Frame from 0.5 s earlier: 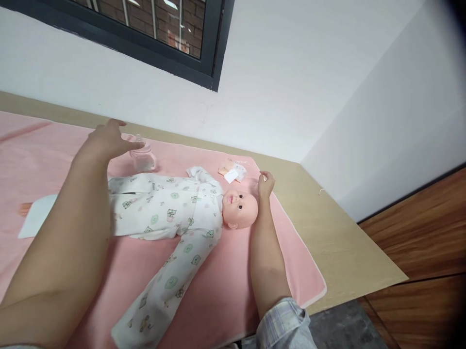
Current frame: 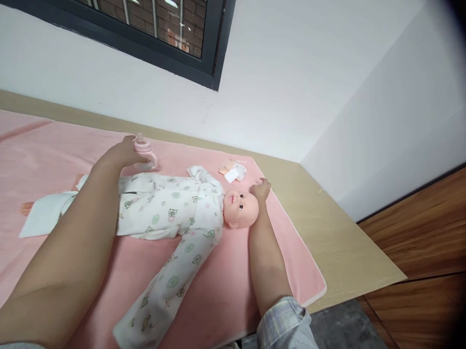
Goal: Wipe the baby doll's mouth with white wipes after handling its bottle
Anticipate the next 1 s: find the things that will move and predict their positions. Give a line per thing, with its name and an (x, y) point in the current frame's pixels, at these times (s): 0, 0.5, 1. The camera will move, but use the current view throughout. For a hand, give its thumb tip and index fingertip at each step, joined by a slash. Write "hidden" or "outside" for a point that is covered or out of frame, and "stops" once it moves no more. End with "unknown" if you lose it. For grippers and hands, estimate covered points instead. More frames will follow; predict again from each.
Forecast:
baby bottle with pink handles: (145, 154) (144, 154) (192, 141)
clear plastic bottle cap: (256, 182) (258, 184) (256, 138)
right hand: (255, 180)/(260, 179) (254, 186)/(262, 180) (250, 142)/(262, 126)

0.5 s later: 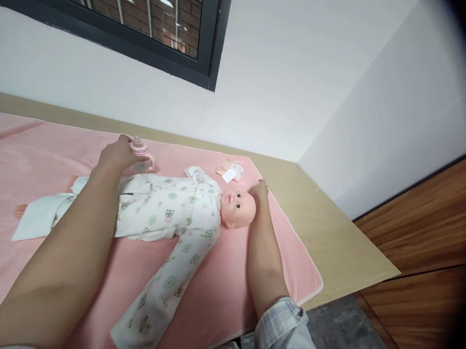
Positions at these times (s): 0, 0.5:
baby bottle with pink handles: (141, 155) (188, 142)
clear plastic bottle cap: (255, 184) (252, 138)
left hand: (154, 158)/(135, 143) (193, 150)/(191, 126)
right hand: (251, 186)/(259, 180) (246, 143)/(257, 127)

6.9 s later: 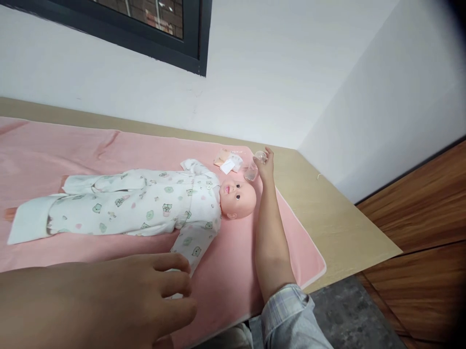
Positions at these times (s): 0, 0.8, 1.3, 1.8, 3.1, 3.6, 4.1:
baby bottle with pink handles: (254, 168) (258, 161) (222, 139) (199, 140) (131, 149) (130, 150) (134, 154)
clear plastic bottle cap: (260, 157) (266, 152) (243, 120) (213, 126) hidden hidden (248, 173)
right hand: (255, 158)/(265, 148) (256, 158)/(269, 147) (221, 132)/(242, 108) (195, 130)/(215, 111) unknown

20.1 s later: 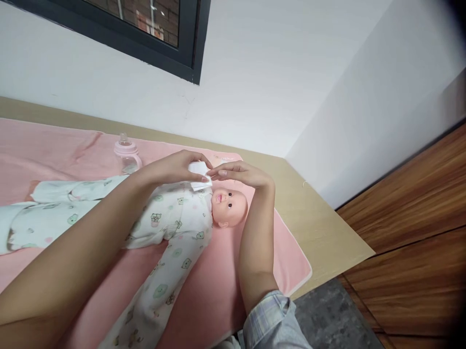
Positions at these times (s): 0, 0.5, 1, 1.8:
white folded wipe: (200, 174) (208, 193) (213, 198) (212, 192)
left hand: (210, 179)/(212, 171) (213, 194)/(211, 190) (214, 198)/(213, 196) (210, 192)/(204, 194)
right hand: (220, 174)/(208, 176) (232, 170)/(224, 169) (227, 177)/(223, 177) (227, 177)/(224, 177)

